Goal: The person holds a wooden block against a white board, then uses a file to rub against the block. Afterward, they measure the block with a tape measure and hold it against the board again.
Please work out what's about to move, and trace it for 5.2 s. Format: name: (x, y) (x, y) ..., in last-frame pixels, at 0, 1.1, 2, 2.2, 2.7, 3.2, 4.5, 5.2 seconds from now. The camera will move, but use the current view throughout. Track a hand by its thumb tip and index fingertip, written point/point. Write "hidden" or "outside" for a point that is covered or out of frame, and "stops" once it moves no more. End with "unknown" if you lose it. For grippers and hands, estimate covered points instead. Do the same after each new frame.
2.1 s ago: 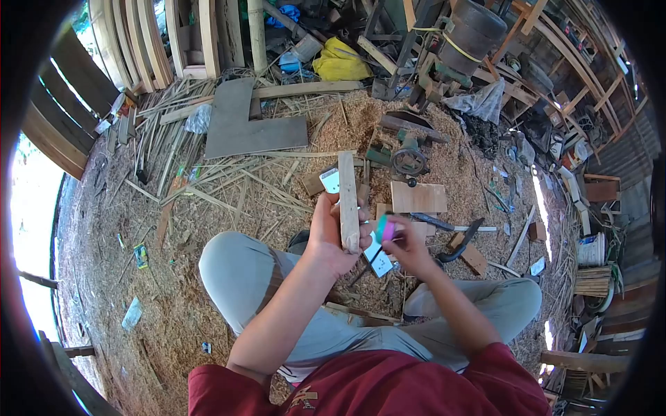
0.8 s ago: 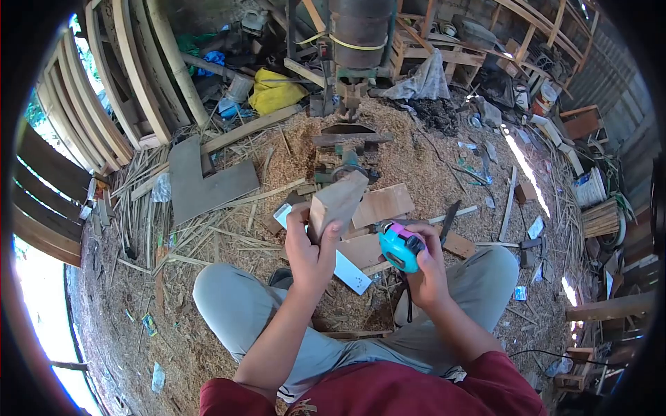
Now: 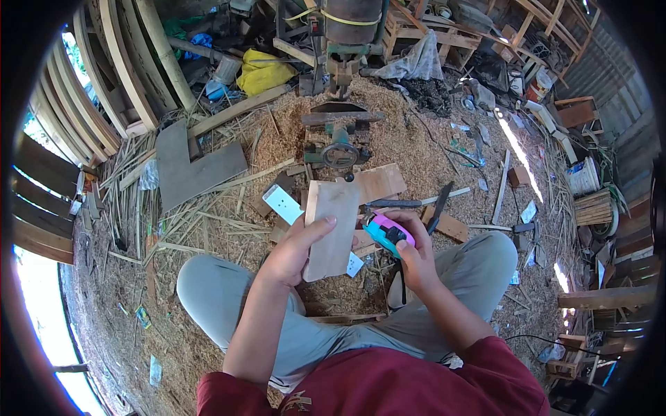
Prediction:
rectangular wooden block: (332, 229) (268, 220) (309, 218) (312, 221) (315, 228) (317, 229) (299, 234) (302, 237)
teal and pink tape measure: (389, 235) (355, 297) (362, 302) (361, 301) (357, 303) (357, 303) (358, 273) (358, 276)
left hand: (329, 216)/(343, 211) (245, 196)/(284, 196) (280, 219)/(305, 208) (277, 218)/(314, 201) (272, 216)/(324, 199) (316, 221)/(324, 203) (279, 227)/(291, 201) (282, 231)/(295, 205)
right hand: (398, 241)/(389, 215) (341, 277)/(334, 284) (345, 281)/(338, 289) (344, 280)/(337, 288) (339, 282)/(335, 293) (340, 282)/(336, 291) (356, 271)/(346, 256) (354, 277)/(343, 266)

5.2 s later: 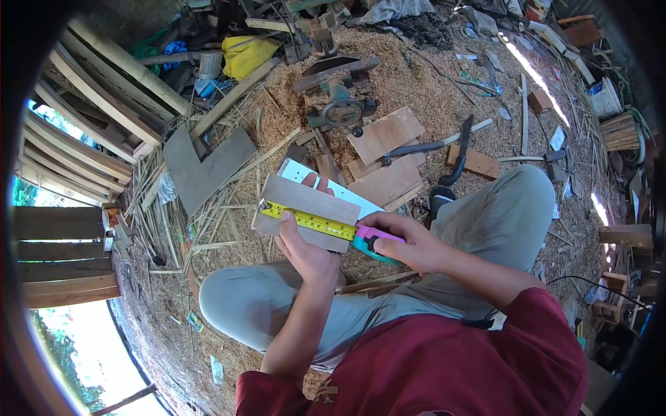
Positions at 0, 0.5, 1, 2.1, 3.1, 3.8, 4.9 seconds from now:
rectangular wooden block: (307, 213) (305, 213) (306, 217) (315, 213) (321, 215) (352, 202) (353, 188)
teal and pink tape measure: (378, 243) (376, 246) (377, 246) (383, 243) (388, 238) (418, 213) (416, 176)
left hand: (281, 213)/(293, 180) (279, 212)/(292, 179) (281, 217)/(290, 183) (266, 205)/(298, 174) (271, 209)/(297, 178) (303, 205)/(323, 188) (304, 201)/(316, 184)
right hand: (372, 245)/(359, 234) (378, 254)/(356, 233) (371, 254)/(358, 237) (374, 244)/(360, 235) (376, 239)/(367, 233) (406, 216)/(402, 211) (407, 178)/(402, 168)

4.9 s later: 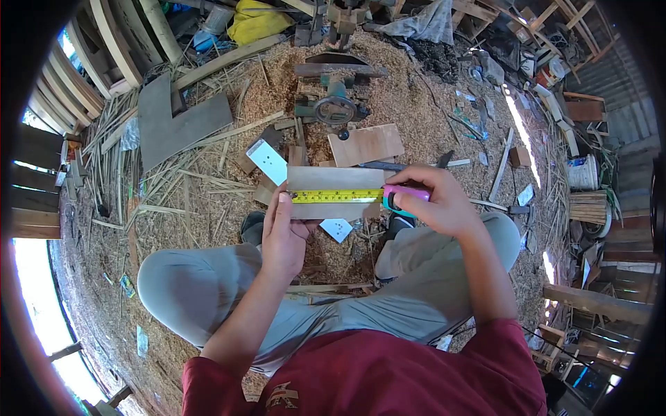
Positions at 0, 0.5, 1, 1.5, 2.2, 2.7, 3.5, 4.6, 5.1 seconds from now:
left hand: (280, 193)/(297, 177) (277, 194)/(291, 179) (280, 195)/(294, 181) (301, 208)/(294, 181) (295, 211)/(294, 183) (311, 214)/(297, 185) (329, 215)/(302, 187) (325, 213)/(311, 194) (329, 215)/(310, 192)

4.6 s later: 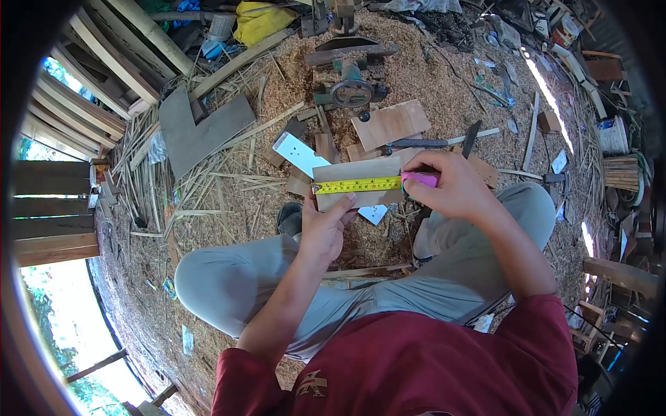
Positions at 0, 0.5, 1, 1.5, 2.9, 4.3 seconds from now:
teal and pink tape measure: (419, 182) (426, 182) (427, 187) (424, 187) (421, 188) (427, 193)
right hand: (411, 185)/(412, 176) (419, 180)/(419, 173) (419, 183)/(418, 177) (410, 187)/(414, 172) (411, 188)/(413, 184) (416, 193)/(403, 160)

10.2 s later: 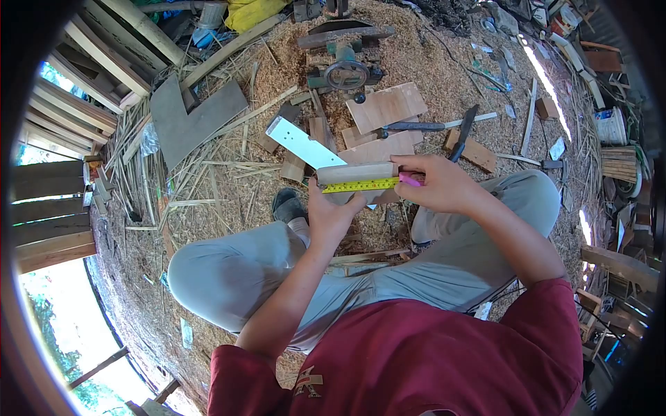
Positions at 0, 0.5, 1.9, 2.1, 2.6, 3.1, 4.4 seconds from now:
rectangular wooden block: (358, 183) (359, 185) (371, 197) (376, 206) (383, 197) (354, 198) (264, 143)
teal and pink tape measure: (412, 182) (412, 184) (424, 194) (425, 208) (434, 204) (440, 188) (355, 199)
left hand: (363, 193)/(332, 175) (361, 199)/(332, 174) (343, 186)/(346, 182) (350, 193)/(352, 192) (358, 182)/(355, 179) (342, 191)/(320, 164) (229, 165)/(234, 153)
right hand: (401, 190)/(399, 163) (401, 191)/(399, 165) (415, 201)/(408, 175) (418, 211)/(413, 187) (427, 203)/(425, 186) (433, 177)/(422, 165) (318, 91)/(301, 98)

